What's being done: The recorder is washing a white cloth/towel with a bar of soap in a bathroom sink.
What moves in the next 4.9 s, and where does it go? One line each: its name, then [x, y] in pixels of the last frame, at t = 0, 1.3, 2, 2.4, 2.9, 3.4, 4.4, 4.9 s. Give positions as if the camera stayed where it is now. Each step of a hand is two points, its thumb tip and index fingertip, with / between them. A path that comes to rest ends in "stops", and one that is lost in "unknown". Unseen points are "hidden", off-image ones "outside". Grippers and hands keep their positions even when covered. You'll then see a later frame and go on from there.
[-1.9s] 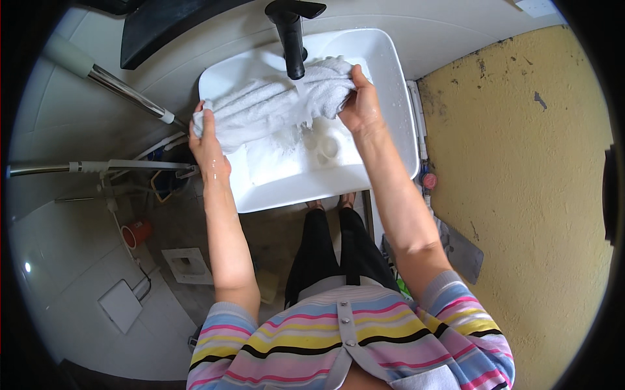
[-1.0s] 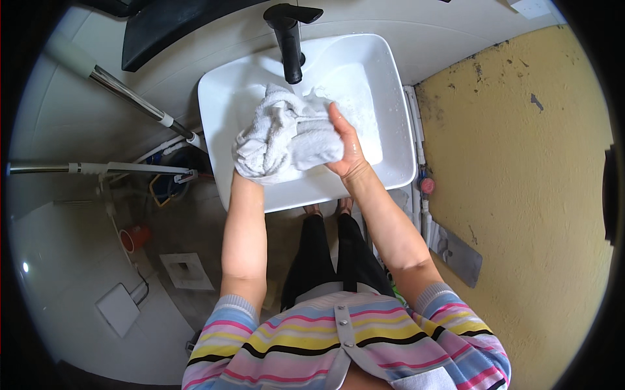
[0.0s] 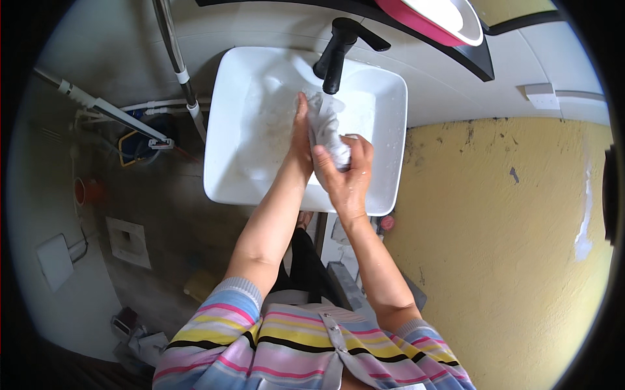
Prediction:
white towel: [327, 130] [280, 109] [316, 127] [313, 112] [299, 120] [283, 138] [278, 101] [307, 105]
left hand: [298, 95]/[334, 103] [220, 97]/[240, 83] [298, 98]/[315, 102] [298, 101]/[316, 106] [266, 84]/[289, 84] [261, 106]/[290, 117] [248, 78]/[260, 61] [260, 108]/[259, 90]
right hand: [322, 147]/[338, 136] [347, 98]/[335, 87] [321, 112]/[325, 105] [308, 116]/[312, 109] [337, 109]/[318, 104] [295, 139]/[301, 124] [328, 113]/[300, 112] [356, 104]/[342, 94]

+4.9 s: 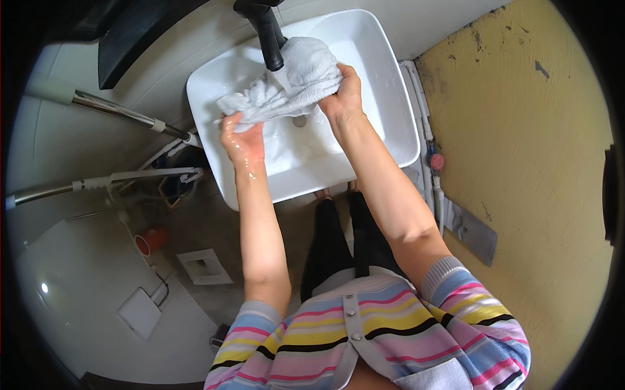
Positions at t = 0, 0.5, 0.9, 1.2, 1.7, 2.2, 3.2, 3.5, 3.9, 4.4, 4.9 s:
white towel: [285, 86] [303, 121] [297, 104] [296, 95] [262, 108] [258, 120] [344, 127] [279, 103] [265, 117] [285, 88] [290, 97]
left hand: [241, 113]/[235, 96] [266, 89]/[301, 80] [257, 87]/[289, 78] [270, 85]/[293, 78] [256, 98]/[271, 86] [215, 106]/[235, 88] [348, 116]/[333, 115] [236, 114]/[239, 108] [254, 94]/[272, 82] [270, 88]/[292, 76] [268, 92]/[290, 84]
right hand: [333, 61]/[316, 58] [326, 84]/[306, 85] [295, 118]/[293, 96] [294, 96]/[290, 82] [266, 113]/[260, 97] [295, 78]/[266, 89] [351, 110]/[334, 115] [326, 67]/[320, 69] [261, 145]/[254, 126] [280, 92]/[286, 74] [294, 86]/[299, 77]

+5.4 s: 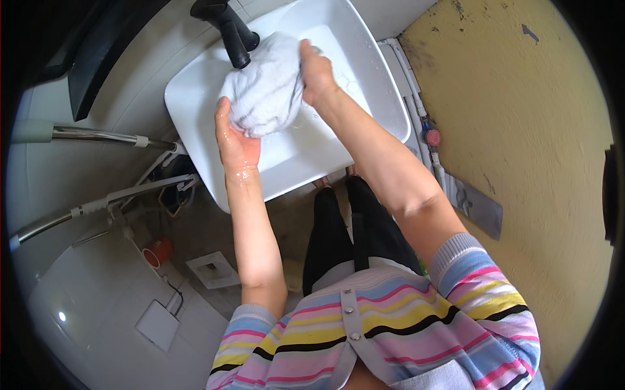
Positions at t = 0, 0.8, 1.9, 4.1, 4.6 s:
white towel: [265, 86] [245, 118] [235, 115] [157, 165] [184, 143]
left hand: [224, 97]/[243, 83] [215, 105]/[231, 94] [181, 117]/[200, 98] [108, 161]/[120, 144] [131, 141]/[149, 122]
right hand: [297, 45]/[287, 51] [237, 86]/[251, 94] [272, 66]/[249, 75] [217, 158]/[228, 129] [317, 119]/[316, 106]

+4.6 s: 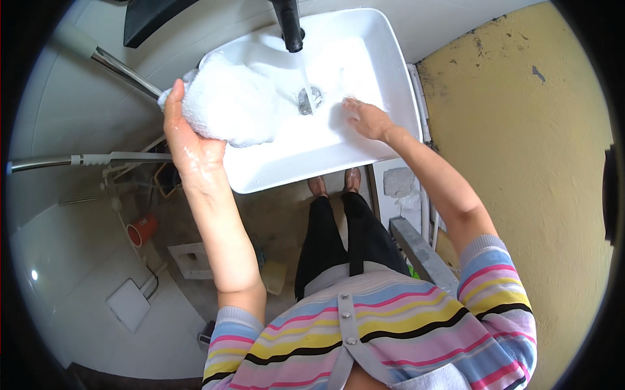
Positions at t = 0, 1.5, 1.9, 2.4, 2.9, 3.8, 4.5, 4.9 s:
white towel: [227, 101] [315, 87] [282, 89] [287, 107] [301, 98] [281, 85] [312, 86] [311, 97]
left hand: [177, 81]/[196, 72] [298, 70]/[296, 69] [287, 80]/[264, 57] [237, 96]/[272, 81] [272, 78]/[279, 76] [216, 68]/[215, 63] [265, 104]/[281, 103] [258, 80]/[289, 74]
right hand: [341, 118]/[341, 108] [333, 59]/[315, 67] [302, 83]/[283, 94] [281, 111]/[284, 94] [300, 78]/[303, 74] [332, 46]/[321, 59] [265, 126]/[257, 105] [374, 119]/[367, 100]

